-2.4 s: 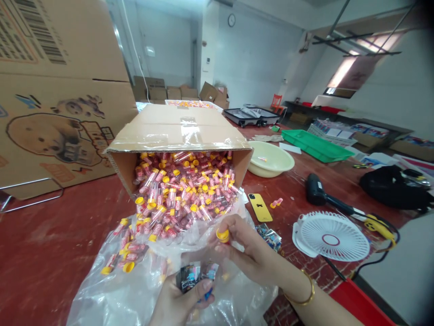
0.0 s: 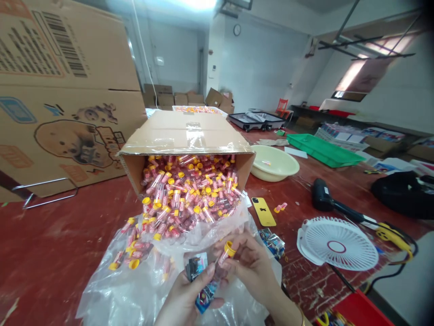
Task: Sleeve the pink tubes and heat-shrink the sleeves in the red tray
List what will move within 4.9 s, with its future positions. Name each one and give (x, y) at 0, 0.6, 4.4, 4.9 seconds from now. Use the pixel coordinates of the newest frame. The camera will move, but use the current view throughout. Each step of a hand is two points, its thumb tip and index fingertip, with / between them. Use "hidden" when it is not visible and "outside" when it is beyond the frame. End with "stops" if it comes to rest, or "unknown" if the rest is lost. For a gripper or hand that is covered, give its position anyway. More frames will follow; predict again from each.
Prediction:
stack of blue printed sleeves: (197, 268) outside hidden hidden
pink tube with yellow cap: (224, 256) outside hidden hidden
left hand: (215, 263)/(217, 263) outside unknown
right hand: (225, 263)/(234, 254) outside/(241, 325) unknown

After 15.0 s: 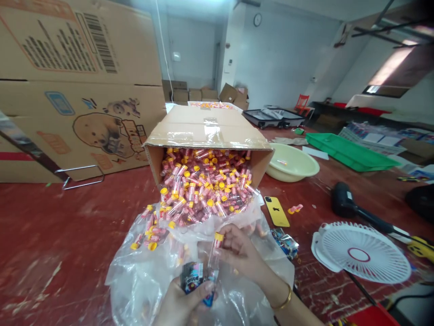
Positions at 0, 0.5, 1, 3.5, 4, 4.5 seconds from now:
stack of blue printed sleeves: (193, 276) (201, 270) (196, 276) hidden hidden (182, 270)
pink tube with yellow cap: (215, 250) (237, 243) (236, 241) outside hidden hidden
left hand: (214, 279)/(211, 285) (219, 264)/(218, 270) (217, 286)/(214, 277) unknown
right hand: (215, 256)/(220, 242) (233, 247)/(239, 246) (228, 243)/(236, 243) outside (296, 266)/(294, 263) (216, 217)/(219, 204)

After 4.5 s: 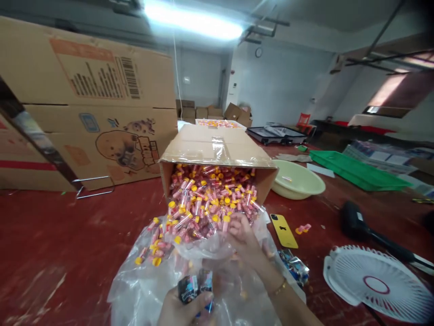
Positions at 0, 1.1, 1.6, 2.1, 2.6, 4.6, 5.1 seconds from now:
stack of blue printed sleeves: (189, 288) (196, 283) (203, 274) (208, 277) (210, 277) hidden hidden
pink tube with yellow cap: (225, 226) (216, 252) (221, 265) (227, 279) (230, 285) outside hidden
left hand: (214, 291)/(206, 297) (220, 289)/(212, 294) (218, 269)/(219, 271) (223, 275)/(223, 278) (228, 278)/(229, 284) unknown
right hand: (223, 233)/(227, 219) (220, 259)/(217, 249) (217, 298)/(221, 256) (221, 309)/(225, 269) (223, 316)/(227, 273) outside (241, 246)/(236, 240)

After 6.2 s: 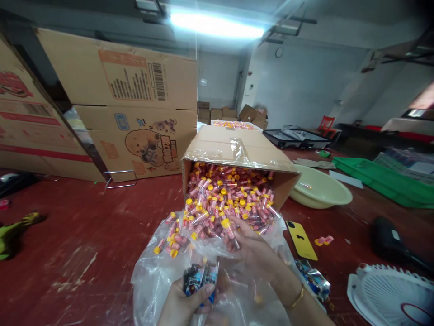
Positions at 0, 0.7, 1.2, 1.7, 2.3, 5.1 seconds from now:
stack of blue printed sleeves: (197, 279) (203, 282) (204, 284) (203, 282) (211, 288) hidden
pink tube with yellow cap: (230, 233) (226, 254) (230, 253) (236, 265) (233, 257) outside
left hand: (215, 283)/(211, 288) (219, 280)/(220, 288) (222, 286)/(217, 294) (217, 279)/(217, 281) (234, 299)/(230, 299) unknown
right hand: (233, 233)/(228, 222) (226, 259)/(231, 249) (228, 260)/(233, 251) (234, 275)/(239, 262) (233, 259)/(237, 252) outside

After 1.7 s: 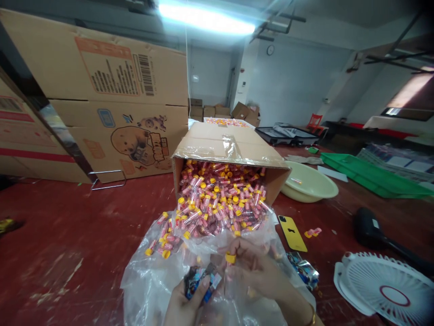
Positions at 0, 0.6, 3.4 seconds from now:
stack of blue printed sleeves: (196, 282) (204, 287) hidden
pink tube with yellow cap: (229, 263) (225, 255) outside
left hand: (211, 278)/(211, 279) (227, 297)/(223, 297) unknown
right hand: (226, 273)/(232, 259) (225, 256)/(229, 250) outside

